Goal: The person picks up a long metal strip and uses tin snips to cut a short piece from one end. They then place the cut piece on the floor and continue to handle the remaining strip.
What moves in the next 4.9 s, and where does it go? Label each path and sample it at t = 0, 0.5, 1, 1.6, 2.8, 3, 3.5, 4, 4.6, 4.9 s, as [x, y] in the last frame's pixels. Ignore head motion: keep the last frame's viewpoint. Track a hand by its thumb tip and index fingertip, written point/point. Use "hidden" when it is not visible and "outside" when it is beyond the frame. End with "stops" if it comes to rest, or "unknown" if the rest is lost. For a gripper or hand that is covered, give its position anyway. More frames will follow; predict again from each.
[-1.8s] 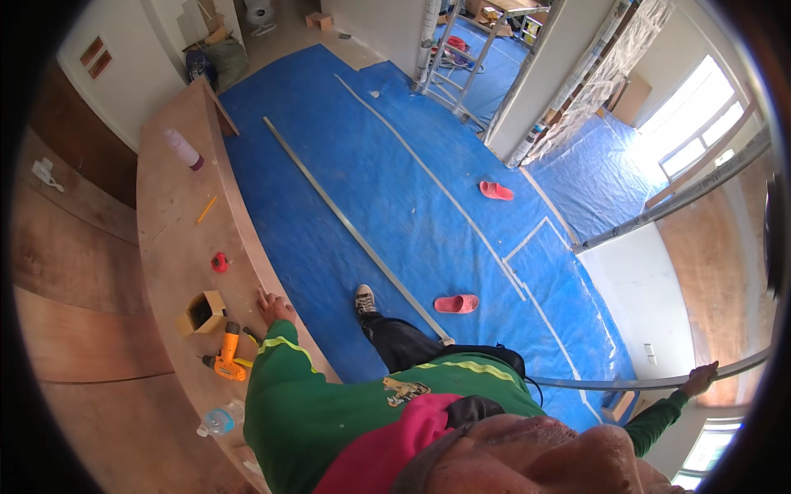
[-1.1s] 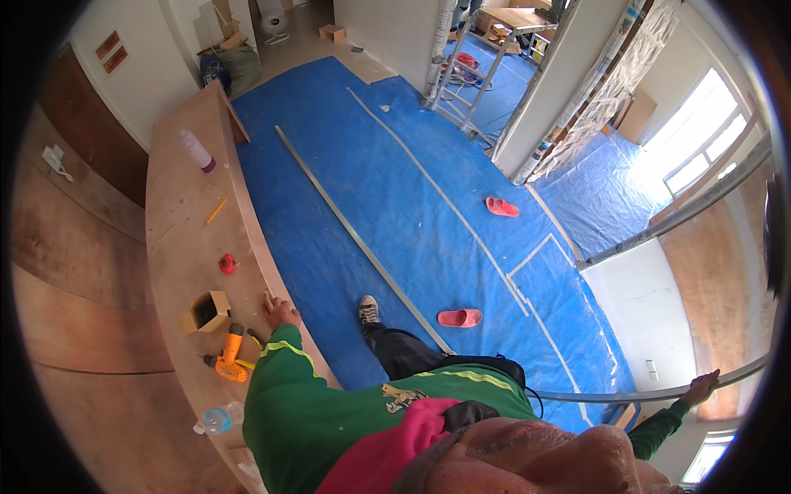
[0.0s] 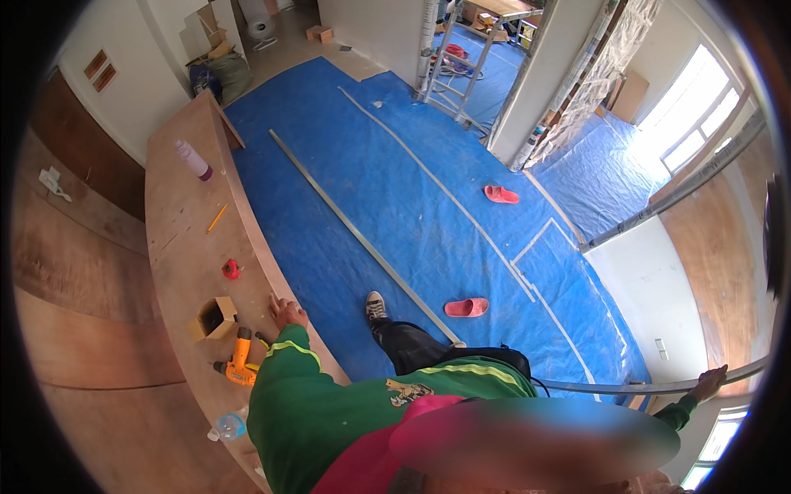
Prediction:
long silver metal strip: [680, 387] [684, 394] [694, 391] [698, 375] [691, 336] [693, 335] [688, 316] [661, 281] [638, 246] [568, 219]
right hand: [726, 366]/[717, 373] [725, 377]/[717, 377] [723, 377]/[720, 369] [725, 358]/[715, 360] [713, 311]/[700, 328] [713, 312]/[700, 328] [709, 292]/[696, 311] [664, 266]/[654, 282] [552, 309]/[557, 313] [506, 305]/[513, 311]

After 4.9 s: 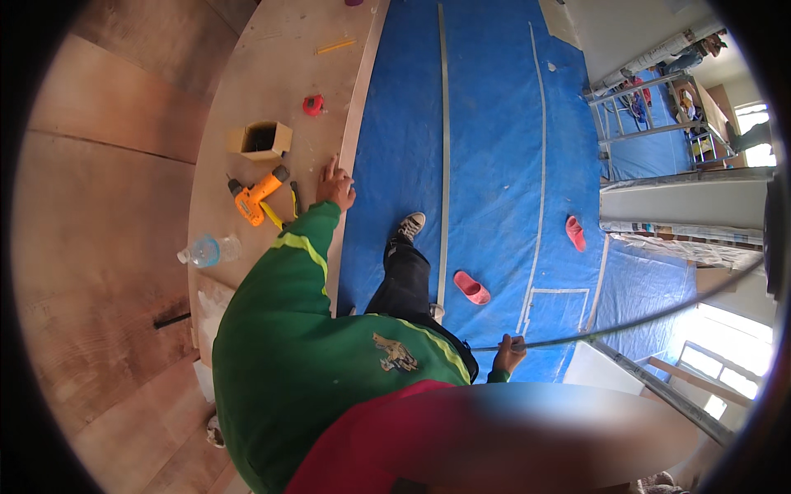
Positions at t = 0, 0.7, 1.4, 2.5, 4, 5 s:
long silver metal strip: [606, 331] [586, 191] [627, 165] [511, 135] outside [488, 493]
left hand: [351, 190]/[351, 182] [379, 185]/[375, 165] [453, 228]/[444, 249] [481, 89]/[503, 112] outside [541, 364]/[545, 351]
right hand: [506, 335]/[506, 345] [521, 270]/[522, 281] [608, 156]/[627, 165] [501, 147]/[515, 153] [533, 468]/[530, 468] outside

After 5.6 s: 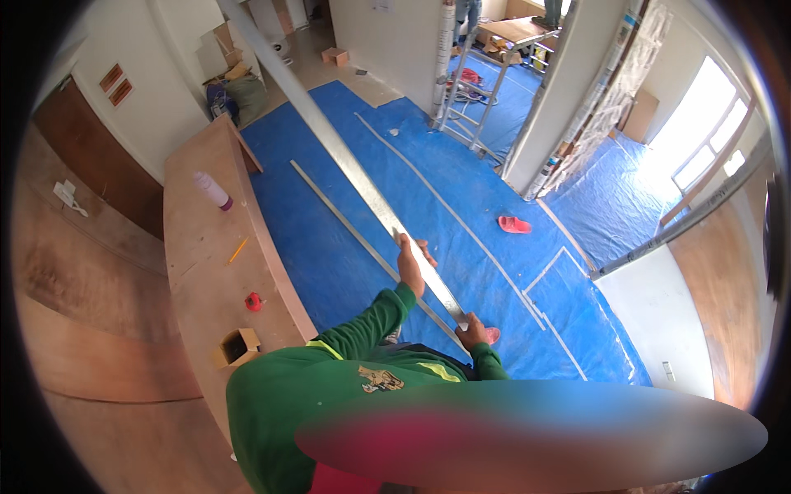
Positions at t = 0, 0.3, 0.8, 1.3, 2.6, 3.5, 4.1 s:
long silver metal strip: [398, 232] [369, 209] [376, 251] [414, 284] [657, 436] [627, 300] [396, 253]
left hand: [397, 234]/[425, 243] [342, 182]/[366, 193] [327, 187]/[339, 195] [332, 231]/[343, 234] [713, 428]/[731, 398] [628, 318]/[635, 304] [396, 232]/[397, 235]
right hand: [455, 325]/[465, 317] [426, 287]/[434, 278] [387, 264]/[392, 259] [394, 293]/[398, 288] [629, 416]/[620, 419] [564, 424]/[567, 425] [419, 489]/[417, 492]

